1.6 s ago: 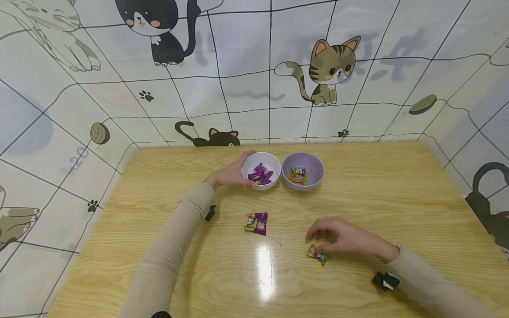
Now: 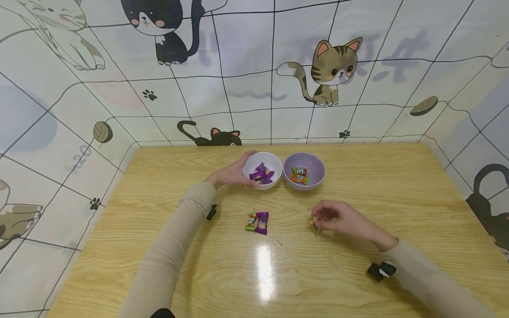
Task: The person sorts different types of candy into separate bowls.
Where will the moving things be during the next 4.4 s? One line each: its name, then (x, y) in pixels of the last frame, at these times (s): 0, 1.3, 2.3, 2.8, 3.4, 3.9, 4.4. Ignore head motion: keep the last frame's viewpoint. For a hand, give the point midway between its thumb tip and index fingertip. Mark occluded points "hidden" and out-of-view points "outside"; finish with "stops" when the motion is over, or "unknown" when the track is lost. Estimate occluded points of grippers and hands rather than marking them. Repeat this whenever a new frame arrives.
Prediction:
green and orange wrapped candy: (315, 224) (308, 179) (303, 173) stops
right hand: (317, 222) (313, 178) (310, 176) (296, 190) (280, 207) (274, 213) (269, 219)

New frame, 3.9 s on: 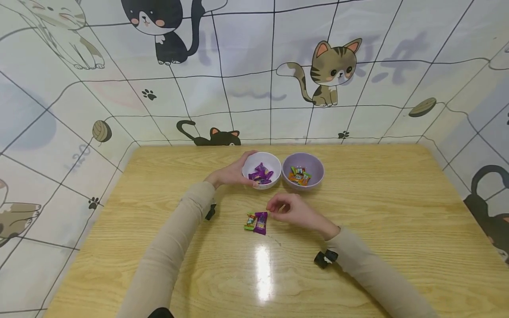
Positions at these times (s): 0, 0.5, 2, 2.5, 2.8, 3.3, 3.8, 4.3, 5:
purple wrapped candy: (261, 223) (261, 223) (263, 225) (263, 224) (263, 222) (268, 210) (271, 196) (267, 181) (268, 176)
right hand: (273, 213) (268, 219) (263, 226) (263, 225) (264, 223) (269, 210) (273, 195) (269, 180) (274, 161)

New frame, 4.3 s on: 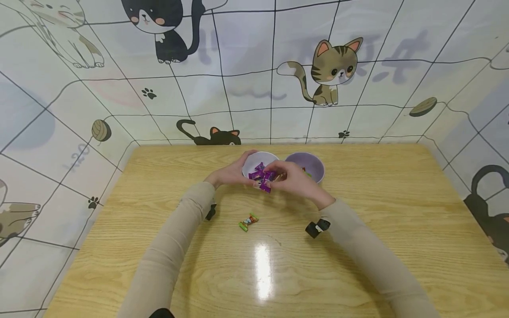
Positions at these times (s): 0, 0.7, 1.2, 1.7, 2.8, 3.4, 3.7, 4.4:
green and orange wrapped candy: (248, 223) (248, 223) (248, 223) (248, 223) (248, 223) (249, 222) (249, 222) (258, 216)
right hand: (269, 179) (274, 161) (273, 172) (269, 186) (249, 221) (247, 224) (250, 222) (259, 216)

